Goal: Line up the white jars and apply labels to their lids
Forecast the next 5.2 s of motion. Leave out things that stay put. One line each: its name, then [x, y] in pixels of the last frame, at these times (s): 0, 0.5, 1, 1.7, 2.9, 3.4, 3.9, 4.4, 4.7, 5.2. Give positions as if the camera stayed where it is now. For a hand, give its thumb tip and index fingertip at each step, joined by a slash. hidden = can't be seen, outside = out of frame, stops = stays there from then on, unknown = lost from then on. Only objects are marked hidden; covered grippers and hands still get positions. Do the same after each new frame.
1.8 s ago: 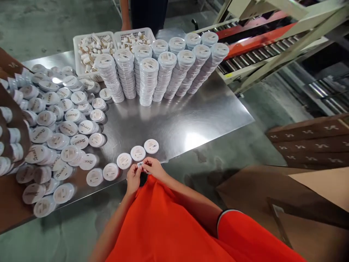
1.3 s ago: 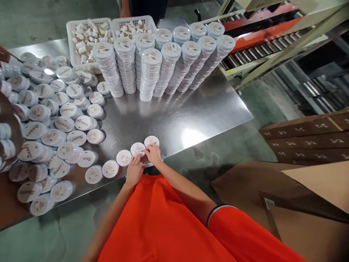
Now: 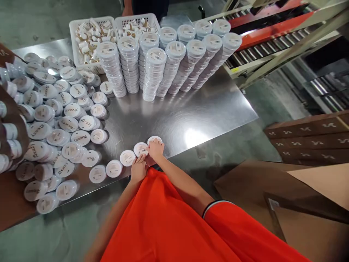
strip of labels: hidden [134, 166] [133, 171] hidden [129, 174] [116, 180] [118, 185] hidden hidden hidden
left hand: [146, 165]/[149, 166] [131, 163]/[133, 168] [130, 168]/[131, 173] [134, 172]/[136, 172] [125, 169]/[128, 173] [116, 180]/[117, 181] [111, 181]/[112, 189] [114, 183]/[113, 189] [119, 182]/[121, 184] [119, 182]/[121, 182]
right hand: [147, 147]/[148, 146] [136, 166]/[135, 162] [132, 169]/[134, 170] [132, 156]/[132, 158] [125, 161]/[125, 160] [117, 178]/[118, 175] [116, 178]/[117, 180] [120, 166]/[121, 169] stops

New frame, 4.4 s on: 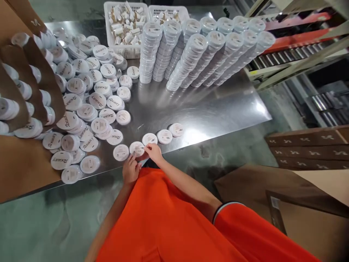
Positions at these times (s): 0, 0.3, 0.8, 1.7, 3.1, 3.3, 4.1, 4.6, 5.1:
white round jar: [137, 149] [137, 149] [137, 149] [137, 149] [137, 149] [137, 149] [137, 149] [138, 146] [147, 134]
right hand: [144, 148]/[144, 151] [143, 149]/[143, 151] [142, 148]/[142, 150] [140, 149]/[139, 149] [133, 151]/[133, 153] [130, 150]/[130, 152] [127, 151]/[130, 148] [134, 150]/[134, 145] [146, 145]/[144, 134]

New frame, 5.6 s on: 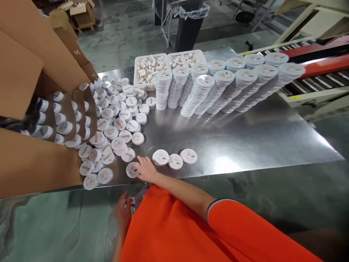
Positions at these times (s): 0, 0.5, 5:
white round jar: [133, 170] [158, 155] hidden
right hand: [139, 176]/[138, 164] [154, 165]/[158, 155] unknown

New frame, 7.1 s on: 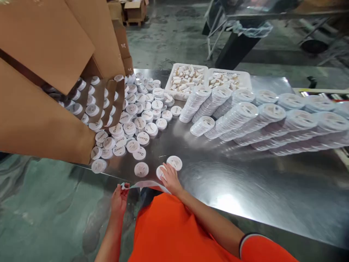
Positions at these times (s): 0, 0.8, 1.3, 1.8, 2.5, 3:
strip of labels: [143, 185] [124, 202] [109, 215] [125, 196] [141, 177] [147, 189]
white round jar: [141, 170] [141, 170] [141, 170] [141, 170] [144, 170] [148, 173]
left hand: [123, 183]/[126, 186] [132, 189]/[134, 190] [83, 215]/[88, 221] unknown
right hand: [162, 177]/[159, 169] [136, 186]/[137, 187] unknown

